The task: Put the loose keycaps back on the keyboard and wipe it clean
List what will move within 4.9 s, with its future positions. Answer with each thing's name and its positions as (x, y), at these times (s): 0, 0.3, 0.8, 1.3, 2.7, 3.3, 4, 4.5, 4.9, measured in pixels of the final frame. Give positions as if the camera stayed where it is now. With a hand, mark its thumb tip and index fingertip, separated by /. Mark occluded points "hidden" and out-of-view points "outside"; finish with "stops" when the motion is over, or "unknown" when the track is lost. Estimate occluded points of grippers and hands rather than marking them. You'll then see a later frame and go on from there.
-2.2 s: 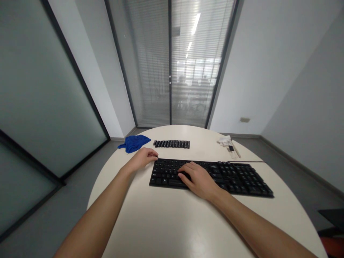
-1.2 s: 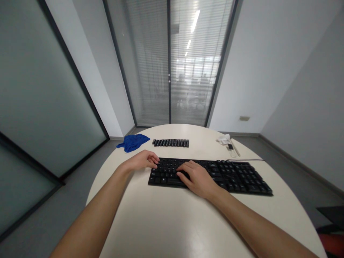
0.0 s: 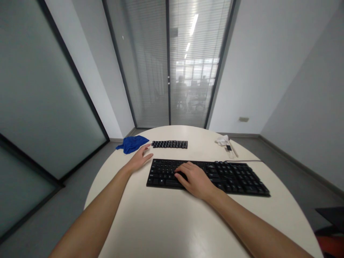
black keycap: (154, 146) (154, 146) (154, 146) (153, 150) (171, 169) (160, 161) (157, 166) stops
left hand: (152, 154)/(152, 145) (152, 154)/(153, 142) (152, 156)/(154, 143) (152, 155)/(155, 147) (174, 166)/(175, 162) (158, 159)/(161, 159) (159, 160)/(161, 161) (159, 158)/(160, 160) (159, 157)/(160, 161)

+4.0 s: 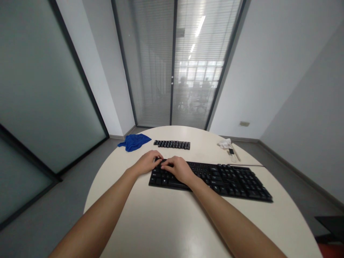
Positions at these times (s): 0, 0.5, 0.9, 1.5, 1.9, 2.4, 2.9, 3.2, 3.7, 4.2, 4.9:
black keycap: (160, 145) (160, 145) (160, 145) (160, 145) (160, 145) (160, 145) (159, 146) (159, 146) (157, 150) (170, 154) (167, 158)
left hand: (161, 160)/(163, 161) (162, 157)/(163, 160) (162, 157)/(162, 160) (161, 157)/(162, 160) (157, 152)/(160, 148) (156, 152)/(158, 144) (158, 150)/(161, 142) (157, 150)/(161, 143) (157, 151)/(160, 149) (170, 153)/(171, 152) (166, 157)/(169, 157)
right hand: (162, 166)/(160, 166) (163, 168)/(161, 166) (162, 167)/(160, 166) (163, 168)/(160, 167) (163, 172)/(160, 170) (163, 174)/(161, 172) (165, 167)/(163, 168) (165, 167)/(163, 167) (165, 167)/(163, 167) (172, 158)/(169, 151) (168, 158)/(168, 159)

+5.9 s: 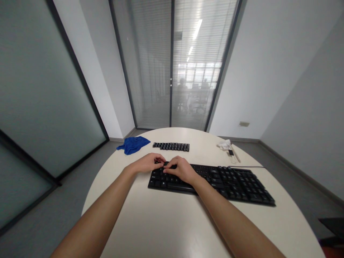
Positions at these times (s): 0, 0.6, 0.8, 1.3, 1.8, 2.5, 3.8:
left hand: (164, 165)/(166, 163) (165, 168)/(167, 164) (166, 167)/(167, 162) (166, 169)/(166, 161) (166, 167)/(166, 161) (160, 151)/(162, 145) (156, 153)/(160, 152)
right hand: (163, 170)/(164, 169) (168, 169)/(165, 163) stops

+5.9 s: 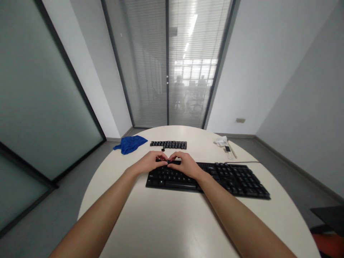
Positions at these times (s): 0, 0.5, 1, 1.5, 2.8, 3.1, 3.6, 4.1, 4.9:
black keycap: (163, 150) (163, 150) (163, 150) (163, 150) (163, 150) (163, 150) (164, 149) (159, 153) (170, 156)
left hand: (167, 163)/(168, 162) (167, 166)/(170, 165) (167, 168)/(169, 168) (167, 170)/(168, 170) (168, 166)/(166, 168) (162, 151)/(163, 151) (160, 152)/(165, 147) (158, 154)/(161, 151) (170, 153)/(167, 150)
right hand: (168, 166)/(169, 161) (171, 160)/(170, 163) (171, 160)/(170, 162) (169, 168)/(169, 166) (172, 170)/(168, 170) (172, 165)/(169, 167) (170, 164)/(169, 166) (169, 162)/(170, 166) (172, 159)/(170, 154)

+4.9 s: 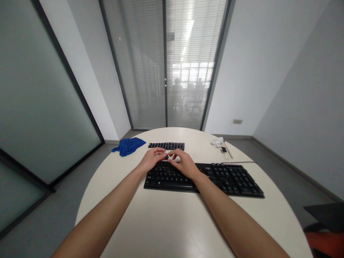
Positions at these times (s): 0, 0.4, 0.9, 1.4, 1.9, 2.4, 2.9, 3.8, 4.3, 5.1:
black keycap: (167, 157) (168, 157) (169, 160) (171, 166) (170, 170) (170, 170) (170, 170) (170, 170) (170, 171) hidden
left hand: (168, 155)/(165, 151) (167, 153)/(166, 153) (169, 162)/(170, 161) (170, 167)/(171, 165) (168, 171)/(171, 170) (168, 169)/(170, 169) (169, 168)/(170, 169) (169, 169)/(168, 160) (168, 169)/(167, 159) (173, 164)/(170, 160)
right hand: (169, 161)/(168, 156) (168, 161)/(168, 157) (169, 163)/(171, 163) (172, 164)/(171, 166) (173, 172)/(171, 169) (172, 170)/(171, 170) (172, 171)/(171, 170) (171, 171)/(170, 171) (172, 172)/(170, 172) (194, 155)/(191, 153)

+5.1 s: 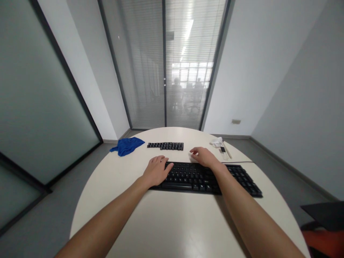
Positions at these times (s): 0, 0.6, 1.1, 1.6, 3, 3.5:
black keycap: (182, 148) (182, 148) (182, 149) (195, 160) (203, 170) (203, 171)
left hand: (172, 164)/(169, 160) (171, 164)/(167, 159) (171, 164)/(167, 159) (171, 165)/(166, 159) (187, 176)/(185, 166) (187, 179)/(185, 167)
right hand: (193, 155)/(191, 153) (189, 155)/(189, 152) (184, 150)/(183, 148) (196, 161)/(195, 160) (205, 173)/(202, 171) (204, 173)/(203, 173)

